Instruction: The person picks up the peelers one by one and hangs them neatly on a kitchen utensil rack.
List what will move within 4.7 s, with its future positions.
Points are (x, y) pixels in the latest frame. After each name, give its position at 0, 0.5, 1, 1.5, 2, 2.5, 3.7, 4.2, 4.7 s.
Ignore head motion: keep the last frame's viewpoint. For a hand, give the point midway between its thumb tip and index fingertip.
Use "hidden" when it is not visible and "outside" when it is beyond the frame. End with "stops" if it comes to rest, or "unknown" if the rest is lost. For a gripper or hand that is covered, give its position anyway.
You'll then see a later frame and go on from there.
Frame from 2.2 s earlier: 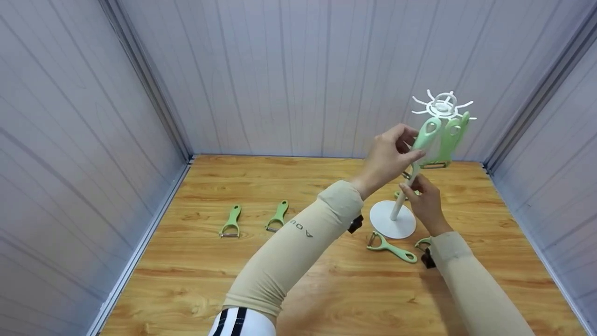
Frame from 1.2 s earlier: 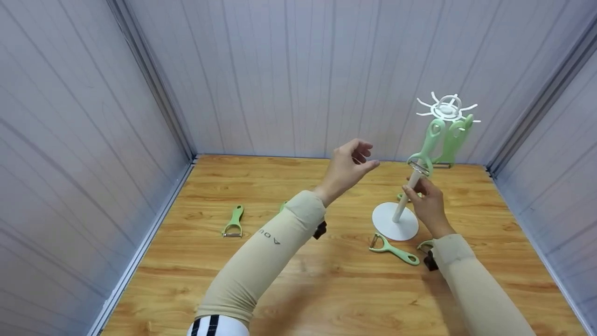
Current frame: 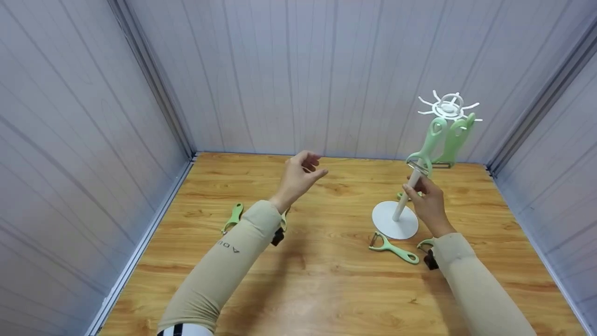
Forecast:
green peeler: (285, 219) (285, 219) (285, 219) (285, 219) (285, 219) (285, 211) (286, 204) (291, 196) (301, 186)
left hand: (322, 164) (309, 174) (298, 183) (289, 193) (284, 200) (284, 203) (288, 199) (293, 192) (304, 181)

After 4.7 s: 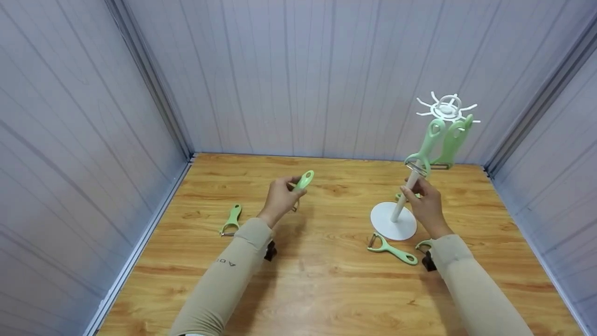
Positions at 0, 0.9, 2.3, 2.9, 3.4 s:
green peeler: (300, 188) (326, 164) (366, 135) (391, 131) (402, 130)
left hand: (302, 183) (328, 159) (369, 131) (392, 126) (403, 124)

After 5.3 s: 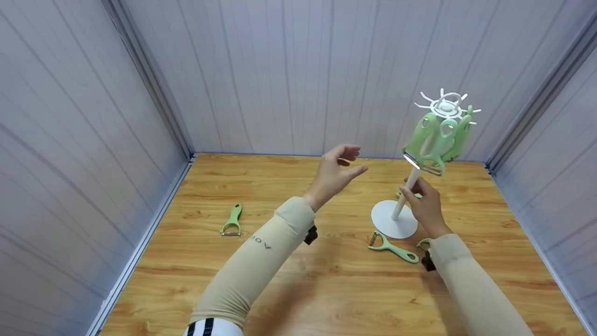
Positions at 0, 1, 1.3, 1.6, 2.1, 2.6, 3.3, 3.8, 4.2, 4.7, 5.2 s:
green peeler: (233, 220) (233, 220) (233, 220) (233, 220) (233, 220) (233, 220) (233, 220) (234, 217) (235, 217) (237, 218) (249, 203)
left hand: (361, 156) (311, 162) (296, 164) (284, 166) (264, 175) (248, 186) (236, 202) (234, 210) (232, 212) (234, 214) (249, 201)

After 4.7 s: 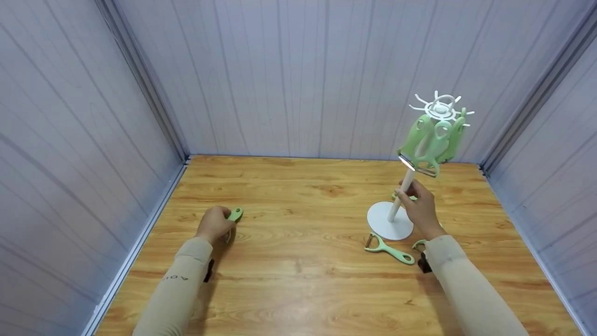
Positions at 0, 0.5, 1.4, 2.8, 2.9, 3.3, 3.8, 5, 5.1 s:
green peeler: (232, 220) (245, 206) (272, 183) (329, 139) (334, 136) (350, 128) (373, 120) (402, 126) (402, 126)
left hand: (230, 217) (245, 203) (273, 180) (330, 136) (334, 133) (350, 125) (372, 118) (399, 124) (399, 125)

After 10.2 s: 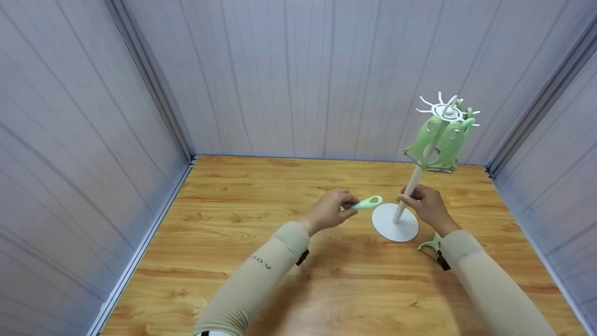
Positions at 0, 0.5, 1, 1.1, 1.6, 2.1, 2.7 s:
green peeler: (359, 205) (358, 178) (366, 146) (367, 140) (386, 122) (396, 123) (403, 130)
left hand: (356, 207) (355, 181) (363, 150) (364, 144) (381, 127) (394, 126) (401, 132)

